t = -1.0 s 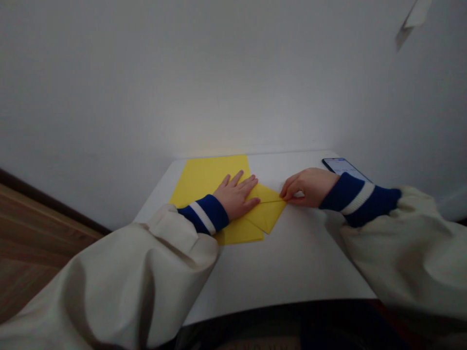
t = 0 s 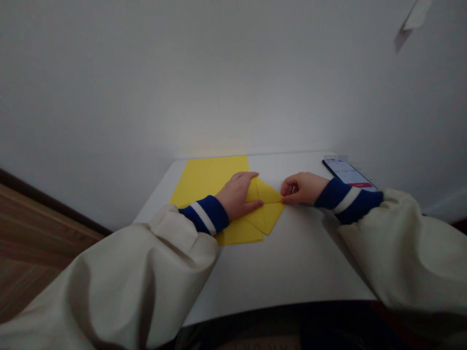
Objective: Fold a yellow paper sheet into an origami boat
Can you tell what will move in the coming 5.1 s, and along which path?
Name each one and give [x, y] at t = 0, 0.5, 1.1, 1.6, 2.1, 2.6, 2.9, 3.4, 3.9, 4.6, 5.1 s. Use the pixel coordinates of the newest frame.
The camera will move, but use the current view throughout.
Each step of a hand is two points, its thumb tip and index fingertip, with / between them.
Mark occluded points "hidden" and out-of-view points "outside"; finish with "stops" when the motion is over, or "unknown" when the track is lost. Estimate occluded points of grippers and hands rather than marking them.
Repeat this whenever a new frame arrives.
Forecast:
folded yellow origami paper: [258, 205] [259, 202] [261, 202] [260, 206] [260, 209] [259, 209] [261, 206] [261, 203] [262, 182] [268, 181] [268, 188]
left hand: [261, 202]/[257, 176] [259, 197]/[257, 168] [259, 194]/[265, 175] [261, 201]/[279, 198] [263, 210]/[277, 201] [263, 212]/[277, 201] [264, 211]/[273, 192] [260, 197]/[268, 176] [254, 167]/[258, 164] [255, 185]/[263, 182] [252, 194]/[258, 194]
right hand: [283, 201]/[284, 198] [281, 196]/[284, 200] [280, 193]/[287, 196] [280, 196]/[293, 200] [283, 199]/[290, 199] [281, 198]/[286, 197] [279, 199]/[289, 196] [273, 193]/[279, 190] [273, 191]/[271, 178] [281, 186]/[273, 185] [285, 202]/[269, 190]

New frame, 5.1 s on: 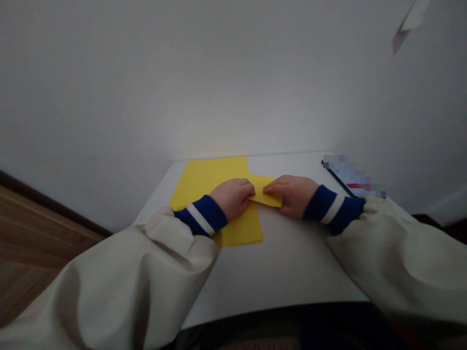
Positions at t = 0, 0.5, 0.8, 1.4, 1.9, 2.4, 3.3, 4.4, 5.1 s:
left hand: [246, 198]/[254, 197] [249, 197]/[248, 199] [245, 198]/[243, 201] [255, 201]/[246, 199] [256, 193]/[247, 201] [256, 188]/[248, 192] [253, 196]/[241, 201] [250, 195]/[238, 201] [247, 195]/[240, 193]
right hand: [280, 205]/[264, 194] [279, 201]/[272, 197] [283, 195]/[284, 196] [282, 193]/[284, 196] [272, 191]/[282, 198] [271, 188]/[276, 189] [268, 196]/[269, 196] [268, 193]/[277, 194] [269, 193]/[276, 192]

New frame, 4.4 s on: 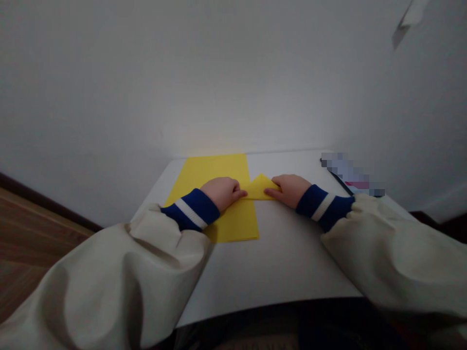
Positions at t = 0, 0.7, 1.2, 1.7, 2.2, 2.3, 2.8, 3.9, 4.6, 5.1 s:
folded yellow origami paper: [261, 189] [260, 188] [261, 188] [260, 192] [259, 195] [259, 197] [258, 198] [257, 200] [259, 197] [260, 195]
left hand: [247, 192]/[234, 198] [243, 192]/[237, 190] [244, 190]/[236, 194] [258, 198]/[262, 180] [258, 201]/[260, 182] [257, 202]/[260, 183] [256, 205]/[259, 186] unknown
right hand: [264, 190]/[273, 192] [265, 190]/[273, 189] [265, 190]/[273, 189] [264, 194]/[269, 191] [268, 196]/[272, 190] [270, 197]/[275, 192] [274, 200]/[287, 202] [275, 203]/[285, 197] [262, 204]/[276, 193] [259, 202]/[268, 187]

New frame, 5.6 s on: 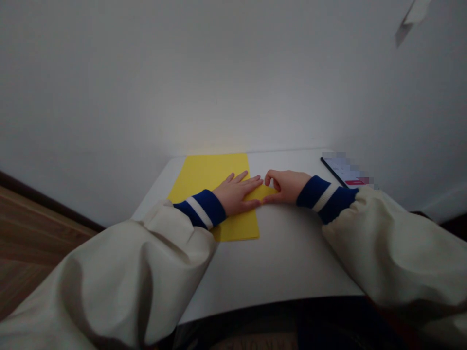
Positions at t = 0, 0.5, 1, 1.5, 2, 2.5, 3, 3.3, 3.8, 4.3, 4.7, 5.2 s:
folded yellow origami paper: [260, 193] [258, 197] [259, 198] [258, 193] [255, 193] [258, 172] [262, 171] [260, 172] [261, 178] [258, 183] [259, 191] [260, 193]
left hand: [261, 204]/[262, 180] [253, 209]/[253, 184] [252, 209]/[254, 187] [256, 202]/[248, 191] [258, 197]/[249, 188] [252, 180]/[256, 168] [259, 179]/[272, 177] [263, 181]/[260, 156] [263, 184]/[260, 157] [247, 185]/[262, 163] [239, 187]/[257, 175] [253, 202]/[263, 184]
right hand: [262, 201]/[269, 185] [279, 202]/[289, 193] [280, 201]/[286, 193] [264, 202]/[265, 189] [262, 203]/[258, 194] [259, 180]/[264, 159] [263, 173]/[270, 156] [260, 178]/[264, 168] [259, 182]/[259, 166] [271, 181]/[253, 167] [271, 186]/[255, 181] [270, 195]/[258, 188]

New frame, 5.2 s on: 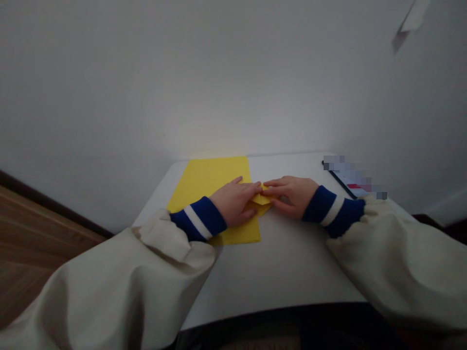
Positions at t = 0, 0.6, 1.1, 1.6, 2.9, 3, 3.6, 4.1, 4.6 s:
folded yellow origami paper: [261, 199] [264, 197] [262, 195] [260, 190] [262, 182] [261, 181] [260, 184] [259, 186] [259, 190]
left hand: [254, 208]/[265, 190] [261, 214]/[263, 194] [248, 189]/[252, 183] [246, 186]/[253, 170] [258, 191]/[257, 171] [258, 191]/[253, 164] [256, 179]/[253, 190] [250, 171]/[255, 182] [254, 176]/[250, 187]
right hand: [272, 201]/[259, 194] [263, 206]/[263, 189] [269, 185]/[276, 181] [269, 185]/[270, 181] [262, 195]/[259, 192] [262, 196]/[261, 199] [262, 194]/[261, 194] [264, 196]/[259, 188] [261, 196]/[258, 195]

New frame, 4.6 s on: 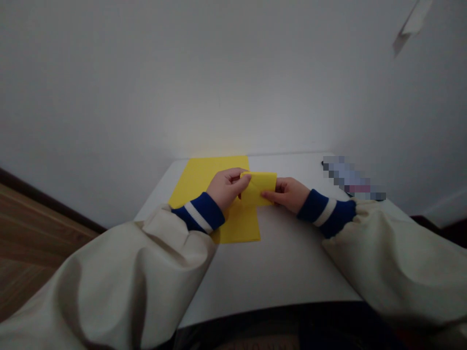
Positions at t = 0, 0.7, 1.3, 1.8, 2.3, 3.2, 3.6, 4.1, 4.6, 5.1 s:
folded yellow origami paper: [258, 190] [259, 200] [259, 189] [260, 178] [261, 170] [258, 181] stops
left hand: [253, 176]/[249, 186] [257, 182]/[256, 188] [259, 184]/[255, 174] [257, 184]/[252, 187] [253, 179]/[248, 194] [251, 177]/[251, 176] [255, 180]/[257, 179] [255, 179]/[255, 181] [251, 176]/[252, 176] [251, 180]/[264, 174]
right hand: [260, 195]/[257, 194] [264, 179]/[270, 196] [262, 184]/[265, 194] [261, 190]/[262, 190] [262, 190]/[265, 189] [267, 177]/[269, 177] stops

